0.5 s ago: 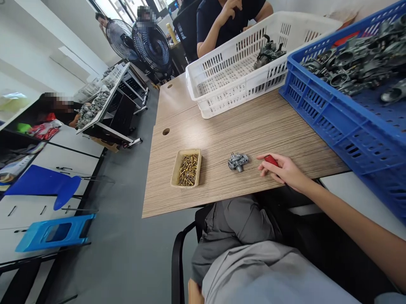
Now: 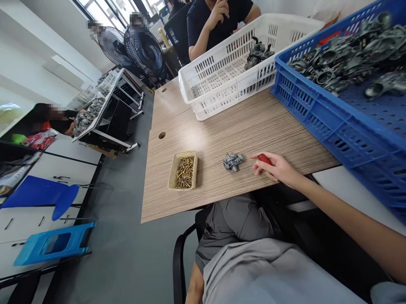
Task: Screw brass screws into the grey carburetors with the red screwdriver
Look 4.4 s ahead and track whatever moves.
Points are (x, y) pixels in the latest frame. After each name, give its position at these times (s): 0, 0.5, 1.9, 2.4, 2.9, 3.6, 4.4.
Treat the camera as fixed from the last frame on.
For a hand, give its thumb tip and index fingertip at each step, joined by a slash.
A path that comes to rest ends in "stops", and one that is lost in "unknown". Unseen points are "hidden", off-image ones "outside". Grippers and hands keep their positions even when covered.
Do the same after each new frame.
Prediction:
black wristwatch: hidden hidden hidden hidden (193, 263) (203, 141) (206, 132)

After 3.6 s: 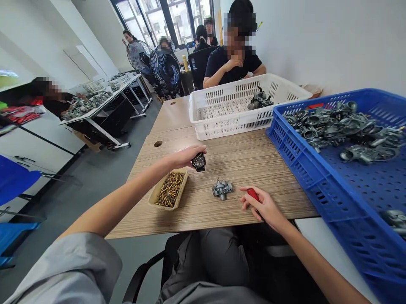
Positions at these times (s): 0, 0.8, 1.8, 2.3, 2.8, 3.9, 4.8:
black wristwatch: (199, 161) (203, 153) (193, 148) stops
left hand: (206, 146)/(208, 153) (208, 143)/(207, 147) (173, 168)/(174, 169) (174, 178)/(178, 176) (169, 182)/(176, 181) (177, 184)/(179, 186) (167, 184)/(171, 183)
right hand: (243, 194)/(240, 190) (243, 191)/(240, 190) (245, 193)/(241, 190) (247, 189)/(245, 186) stops

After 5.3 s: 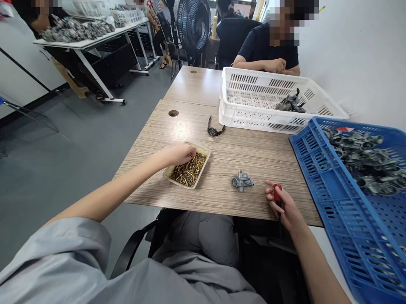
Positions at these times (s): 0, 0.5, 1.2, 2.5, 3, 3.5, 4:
left hand: (189, 157)/(192, 159) (190, 157)/(194, 158) (196, 159)/(198, 163) (202, 158)/(200, 160) (200, 158)/(200, 160) (200, 157)/(198, 159) (201, 155)/(199, 158)

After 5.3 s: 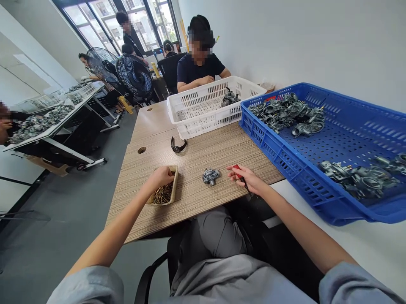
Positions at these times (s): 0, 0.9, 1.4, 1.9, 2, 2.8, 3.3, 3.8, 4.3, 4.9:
red screwdriver: (239, 174) (240, 174) (240, 174) (239, 173) (239, 173) (214, 173) (226, 167) (235, 170) (238, 166) (239, 165)
grey carburetor: (211, 176) (211, 176) (211, 176) (211, 176) (211, 176) (211, 175) (219, 170) (225, 166) stops
brass screw: hidden hidden hidden (207, 168) (206, 167) (194, 189) (194, 189) (195, 190) hidden hidden
left hand: (172, 178)/(170, 181) (164, 183)/(161, 188) (184, 174)/(183, 175) (207, 168)/(209, 169) (203, 165)/(204, 168) (191, 191)/(196, 191) (192, 191)/(197, 191) (193, 191)/(197, 191) (221, 172)/(221, 170) (222, 172)/(222, 165)
right hand: (231, 169)/(228, 169) (231, 169)/(228, 169) (231, 169)/(228, 169) (230, 169)/(228, 169) (231, 169)/(228, 169) (205, 180)/(211, 171) (217, 170)/(221, 167) (226, 165)/(230, 163) (229, 168)/(232, 163) (230, 164)/(232, 162)

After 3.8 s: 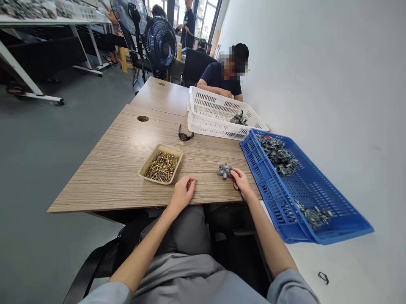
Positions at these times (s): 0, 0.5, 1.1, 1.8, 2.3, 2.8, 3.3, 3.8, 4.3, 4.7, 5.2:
red screwdriver: (233, 178) (237, 175) (237, 175) (237, 176) (249, 178) (252, 170) (245, 174) (243, 174) (239, 176) stops
grey carburetor: (225, 171) (226, 173) (225, 172) (213, 171) (203, 169) stops
left hand: (194, 181)/(197, 182) (222, 175)/(223, 173) (222, 175)/(224, 170) (217, 177)/(213, 174) (208, 171)/(207, 162) (208, 172)/(208, 165) stops
right hand: (230, 171)/(229, 171) (231, 174)/(231, 171) (233, 172)/(231, 170) (235, 172)/(232, 172) (244, 169)/(242, 176) (249, 170)/(245, 170) (242, 175)/(240, 177) (240, 174)/(238, 176) (238, 177)/(236, 175) stops

